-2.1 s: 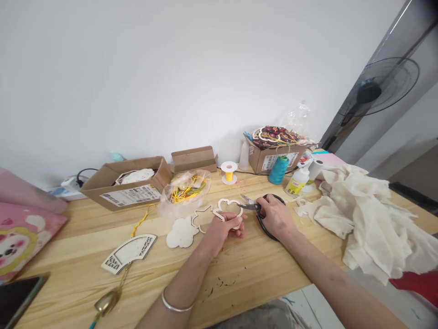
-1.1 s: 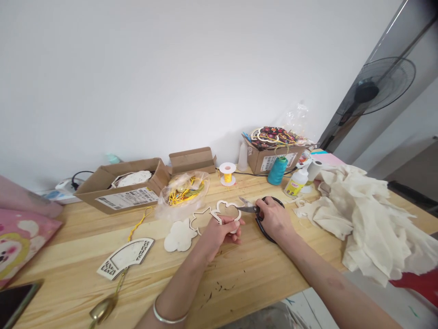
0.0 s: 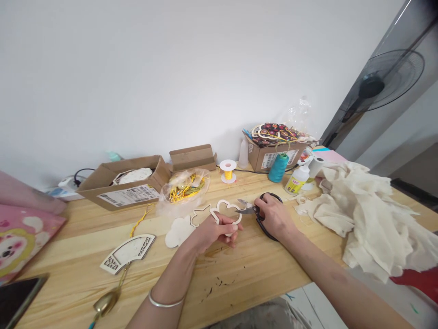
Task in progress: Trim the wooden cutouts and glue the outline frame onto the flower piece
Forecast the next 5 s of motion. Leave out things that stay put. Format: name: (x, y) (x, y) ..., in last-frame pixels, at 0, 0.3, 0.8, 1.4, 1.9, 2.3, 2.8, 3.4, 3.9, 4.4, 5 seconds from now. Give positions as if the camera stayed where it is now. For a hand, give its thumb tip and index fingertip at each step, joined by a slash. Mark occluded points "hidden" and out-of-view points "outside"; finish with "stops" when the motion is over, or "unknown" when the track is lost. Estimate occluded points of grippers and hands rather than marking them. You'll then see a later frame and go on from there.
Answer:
black-handled scissors: (260, 210) (260, 211) (260, 210) (260, 213) (257, 204) (315, 209) (269, 212) (255, 212) (306, 212) (264, 202) (266, 198)
wooden flower outline frame: (227, 214) (227, 214) (228, 213) (233, 215) (239, 222) (237, 217) (235, 217) (237, 217) (234, 214) (232, 214) (238, 218)
left hand: (241, 228)/(243, 233) (241, 228)/(243, 233) (243, 226)/(241, 235) (249, 229)/(251, 233) (253, 237)/(252, 245) (251, 233)/(257, 233) (253, 228)/(258, 233) (252, 223)/(249, 238) (253, 222)/(256, 218) (248, 218)/(254, 216) (254, 223)/(260, 215)
right hand: (262, 213)/(257, 211) (262, 213)/(257, 211) (264, 210)/(257, 208) (250, 210)/(244, 196) (260, 203)/(250, 192) (303, 206)/(296, 198) (254, 209)/(251, 193) (251, 215)/(241, 203) (286, 208)/(286, 202) (266, 204)/(259, 195) (266, 199)/(261, 192)

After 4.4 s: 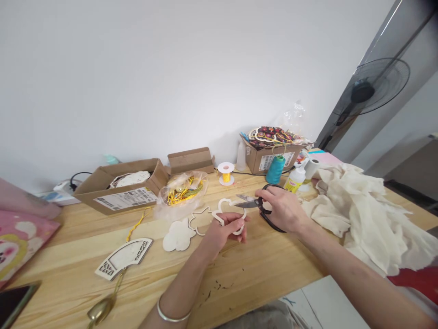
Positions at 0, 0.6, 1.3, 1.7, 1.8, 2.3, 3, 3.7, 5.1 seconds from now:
black-handled scissors: (262, 204) (263, 200) (260, 203) (253, 201) (253, 201) (252, 201) (260, 194) (261, 197) (254, 202)
left hand: (246, 220)/(252, 217) (252, 224)/(258, 217) (247, 221)/(253, 214) (241, 216)/(246, 211) (243, 217)/(247, 212) (240, 216)/(245, 210) (243, 219)/(248, 211) (243, 216)/(247, 216) (214, 210)/(224, 217)
right hand: (263, 206)/(257, 197) (264, 201)/(259, 194) (261, 203)/(253, 198) (254, 202)/(246, 199) (255, 199)/(248, 195) (253, 201)/(244, 195) (259, 192)/(253, 183) (246, 196)/(243, 188) (237, 203)/(236, 193)

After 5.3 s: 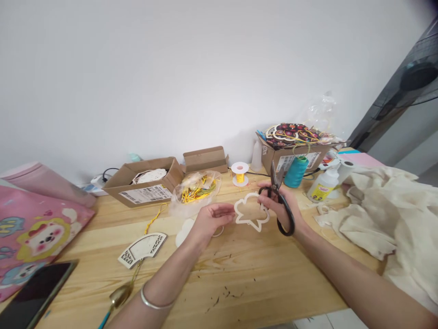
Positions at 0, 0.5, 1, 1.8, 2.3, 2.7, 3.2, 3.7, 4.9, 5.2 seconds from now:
black-handled scissors: (277, 198) (281, 193) (400, 182) (344, 183) outside (264, 219) (272, 204) (264, 209) stops
wooden flower outline frame: (251, 211) (205, 196) (279, 234) (270, 286) (250, 245) (236, 216) (239, 206) (227, 211) (234, 216) (235, 215)
left hand: (236, 215)/(235, 207) (206, 196)/(211, 198) (286, 219)/(283, 205) (276, 240)/(274, 227) unknown
right hand: (260, 196)/(259, 186) (266, 186)/(264, 180) (375, 168)/(388, 150) (328, 170)/(333, 158) (435, 180)/outside (241, 225)/(245, 207) (254, 202)/(254, 192) (247, 204)/(249, 198) (248, 210)/(249, 200) (249, 209)/(250, 199)

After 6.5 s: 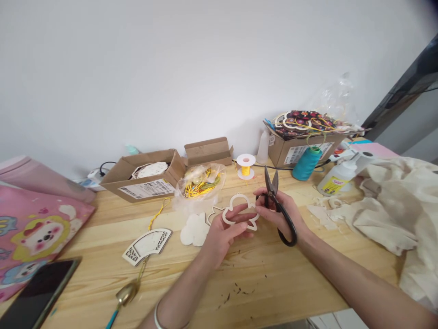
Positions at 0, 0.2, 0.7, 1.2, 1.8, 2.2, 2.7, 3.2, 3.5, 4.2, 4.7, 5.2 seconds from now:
black-handled scissors: (275, 207) (274, 206) (274, 207) (274, 206) (265, 202) (260, 206) stops
wooden flower outline frame: (240, 214) (240, 214) (240, 216) (243, 218) (223, 207) (224, 211) stops
left hand: (247, 223)/(247, 206) (245, 223)/(247, 206) (244, 226)/(248, 207) (238, 214)/(250, 212) (230, 208)/(231, 198) (239, 214)/(235, 200) (237, 215)/(234, 202) (237, 215)/(234, 203) (237, 217)/(234, 205) (234, 218)/(232, 206) stops
right hand: (255, 207)/(256, 195) (255, 207)/(255, 196) (255, 208)/(254, 197) (257, 208)/(254, 196) (264, 208)/(254, 191) (259, 211)/(250, 197) (263, 206)/(256, 199) (262, 207)/(256, 202) (263, 207)/(257, 204) stops

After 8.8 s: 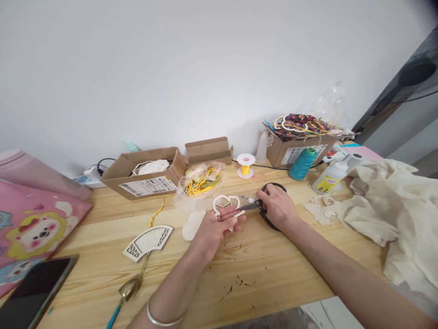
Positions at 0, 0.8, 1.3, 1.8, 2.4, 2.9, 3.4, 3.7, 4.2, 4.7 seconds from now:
wooden flower outline frame: (228, 211) (230, 211) (231, 210) (231, 209) (232, 209) (233, 208) (233, 209) (233, 210) (234, 209) (240, 212)
left hand: (238, 219)/(237, 206) (242, 216)/(239, 205) (243, 214)/(240, 204) (243, 212)/(238, 202) (245, 211)/(240, 202) (245, 212)/(241, 203) (245, 214)/(242, 204) (245, 214)/(241, 203) (249, 211)/(243, 199) (255, 214)/(253, 204)
right hand: (265, 202)/(260, 201) (266, 202)/(260, 201) (266, 201)/(261, 201) (267, 201)/(262, 199) (266, 202)/(261, 201) (267, 202)/(260, 197) (267, 202)/(261, 197) (268, 201)/(260, 194) (257, 202)/(253, 185) (255, 207)/(247, 192)

